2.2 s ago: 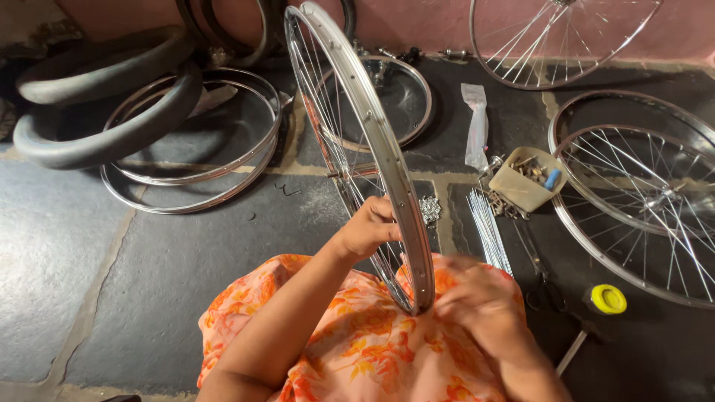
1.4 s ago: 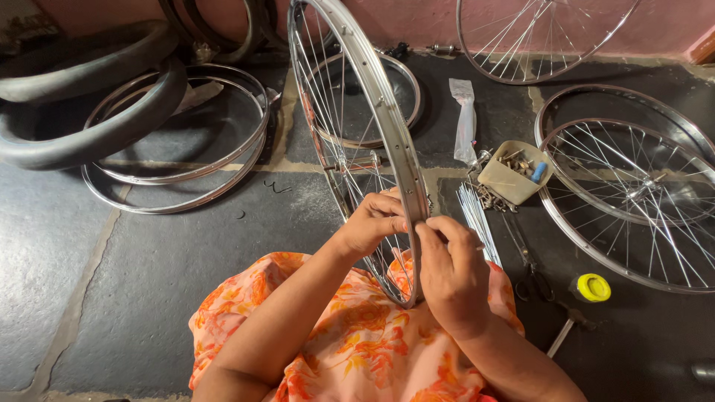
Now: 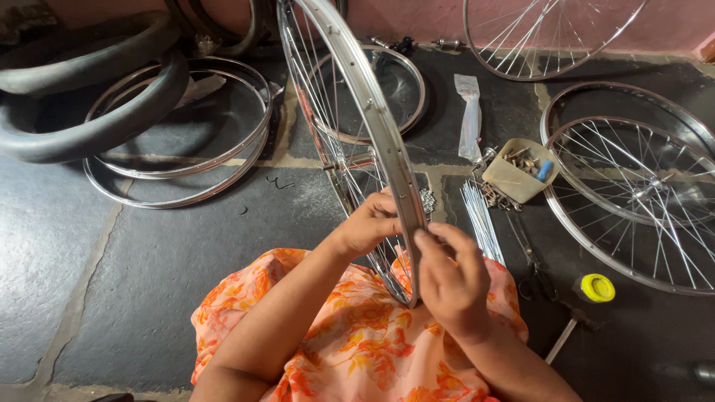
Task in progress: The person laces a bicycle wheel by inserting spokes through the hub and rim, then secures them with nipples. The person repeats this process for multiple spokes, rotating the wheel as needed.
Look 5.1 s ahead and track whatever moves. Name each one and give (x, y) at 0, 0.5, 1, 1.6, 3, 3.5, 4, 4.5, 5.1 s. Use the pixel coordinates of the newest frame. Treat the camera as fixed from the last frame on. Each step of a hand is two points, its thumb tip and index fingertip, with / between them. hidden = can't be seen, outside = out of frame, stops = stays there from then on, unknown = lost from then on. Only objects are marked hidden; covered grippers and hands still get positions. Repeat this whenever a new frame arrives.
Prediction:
left hand: (408, 229)/(416, 226) (413, 224)/(424, 225) (413, 221)/(421, 225) (413, 227)/(422, 231) (410, 191)/(417, 192) (409, 191)/(410, 192) (398, 153)/(361, 105) (394, 152)/(383, 106) (398, 153)/(386, 101)
right hand: (427, 247)/(425, 231) (431, 274)/(446, 242) (425, 282)/(437, 250) (431, 277)/(434, 250) (433, 275)/(434, 250) (433, 275)/(435, 250) (428, 276)/(433, 252) (425, 279)/(427, 253) (392, 101)/(384, 102)

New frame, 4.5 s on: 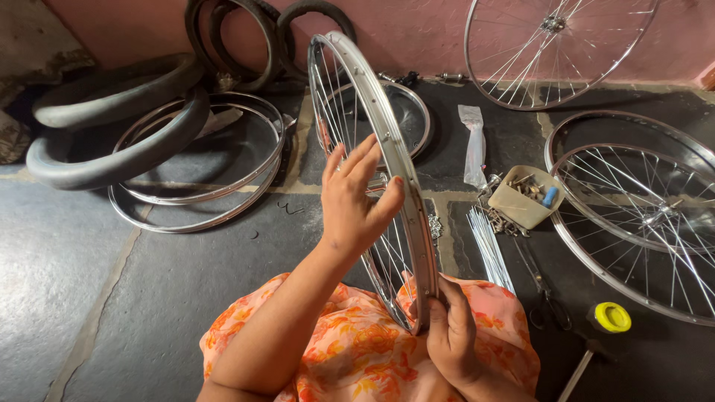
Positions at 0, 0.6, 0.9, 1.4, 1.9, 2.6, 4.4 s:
partly laced silver bicycle wheel: (374, 183) (372, 189) (368, 189) (371, 188) (367, 190) (372, 185) (342, 176)
left hand: (398, 180)/(387, 139) (401, 182)/(389, 134) (400, 185)/(384, 137) (409, 193)/(391, 145) (403, 196)/(386, 146) (415, 206)/(391, 154) (337, 203)/(331, 155)
right hand: (432, 304)/(432, 278) (394, 135)/(387, 136) (405, 132)/(392, 138) (410, 140)/(395, 141) (403, 148)/(394, 142) (403, 155)/(405, 161) (541, 387)/(526, 364)

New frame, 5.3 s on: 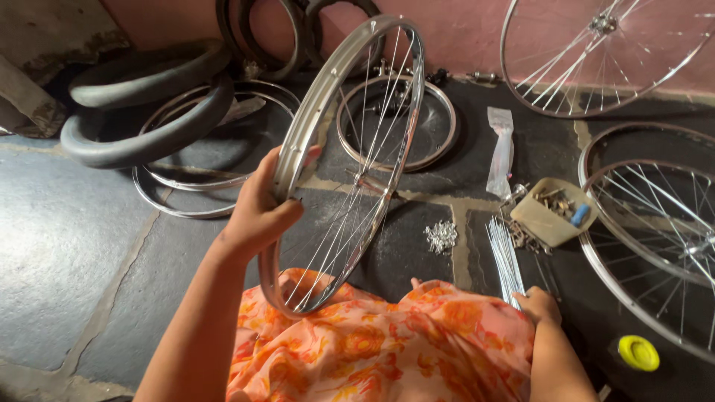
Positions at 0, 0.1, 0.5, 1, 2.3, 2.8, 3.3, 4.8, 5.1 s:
partly laced silver bicycle wheel: (349, 173) (347, 171) (338, 162) (325, 163) (333, 170) (336, 170) (335, 171) (347, 175) (352, 181)
thin steel spoke: hidden hidden hidden hidden (412, 210) (415, 211) (415, 214) (380, 188) (388, 193)
left hand: (293, 207)/(306, 150) (289, 204)/(301, 146) (250, 185)/(260, 131) (230, 192)/(236, 130) (243, 208)/(251, 148) (244, 210)/(252, 149) (246, 212)/(255, 155) (275, 244)/(281, 187) (280, 258)/(285, 200)
right hand: (506, 287)/(522, 289) (506, 292)/(521, 293) (510, 290)/(519, 293) (525, 297)/(524, 296) (435, 227)/(430, 219) (440, 229)/(434, 221) (441, 234)/(435, 226) (404, 195)/(395, 188) (416, 204)/(409, 197)

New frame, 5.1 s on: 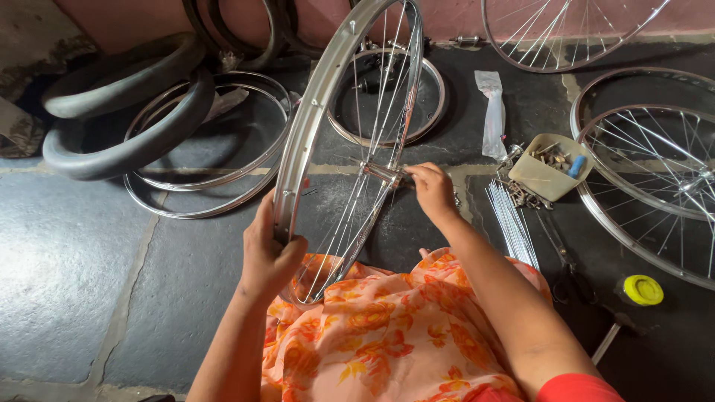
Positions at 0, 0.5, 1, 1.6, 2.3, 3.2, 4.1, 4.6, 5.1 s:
partly laced silver bicycle wheel: (353, 156) (352, 156) (353, 154) (334, 156) (327, 160) (327, 161) (325, 163) (323, 159) (317, 161)
thin steel spoke: (387, 168) (421, 174) (383, 169) (337, 164) (322, 159) (299, 128) (322, 133) (315, 171) (306, 184)
left hand: (292, 241)/(289, 184) (286, 238)/(283, 178) (291, 239)/(289, 177) (286, 183)/(291, 174) (295, 137)/(303, 139) (250, 91)/(252, 94) (309, 90)/(310, 61) (287, 179)/(291, 174) (285, 245)/(267, 194)
right hand: (416, 175)/(408, 169) (450, 183)/(444, 177) (412, 175)/(410, 167) (376, 170)/(383, 166) (372, 173)/(380, 170) (370, 176)/(375, 170) (368, 176)/(373, 170) (368, 169)/(363, 163) (370, 167)/(365, 164)

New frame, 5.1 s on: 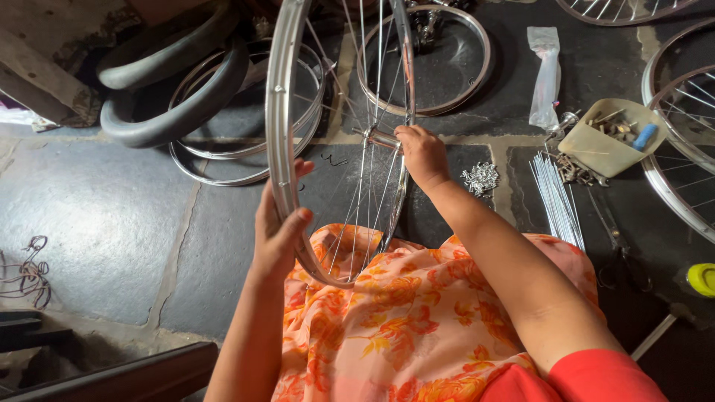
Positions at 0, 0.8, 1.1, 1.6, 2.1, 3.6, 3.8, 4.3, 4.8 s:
partly laced silver bicycle wheel: (346, 130) (355, 121) (352, 106) (347, 107) (363, 118) (409, 129) stops
thin steel spoke: (333, 152) (353, 152) hidden hidden hidden hidden hidden hidden hidden
small silver spoke nipple: hidden hidden hidden (464, 188) (450, 208) (481, 278) (510, 232) (472, 215) (473, 212)
left hand: (311, 212)/(295, 161) (313, 217)/(325, 161) (310, 214)/(323, 156) (306, 194)/(312, 139) (331, 185)/(349, 132) (456, 211)/(464, 207) (461, 209)/(469, 204) stops
right hand: (402, 136)/(397, 133) (488, 156)/(487, 145) (477, 202)/(475, 199) (465, 181)/(468, 190) (455, 206)/(450, 206) (490, 277)/(486, 273) (522, 247)/(518, 233) (479, 221)/(479, 212) (483, 219)/(476, 212)

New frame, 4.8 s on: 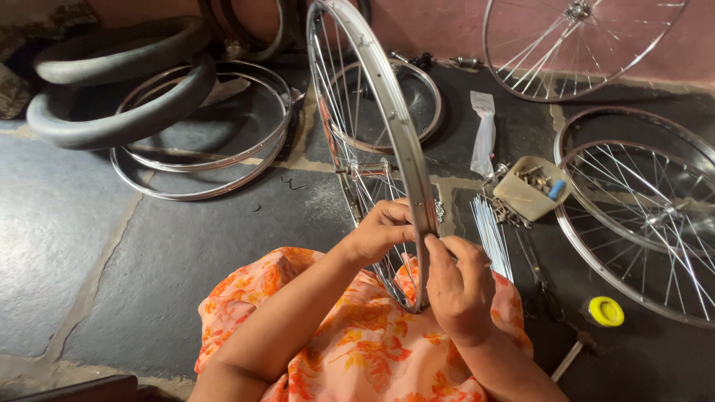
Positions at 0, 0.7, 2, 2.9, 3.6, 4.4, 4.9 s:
left hand: (419, 234)/(425, 230) (419, 235)/(428, 230) (417, 240)/(427, 232) (421, 238)/(429, 241) (412, 235)/(432, 224) (419, 259)/(431, 248) (415, 260)/(426, 249)
right hand: (435, 243)/(430, 235) (432, 244)/(430, 236) (438, 262)/(438, 237) (439, 289)/(440, 262) (411, 252)/(437, 218) (412, 138)/(392, 126) (402, 158)/(392, 138)

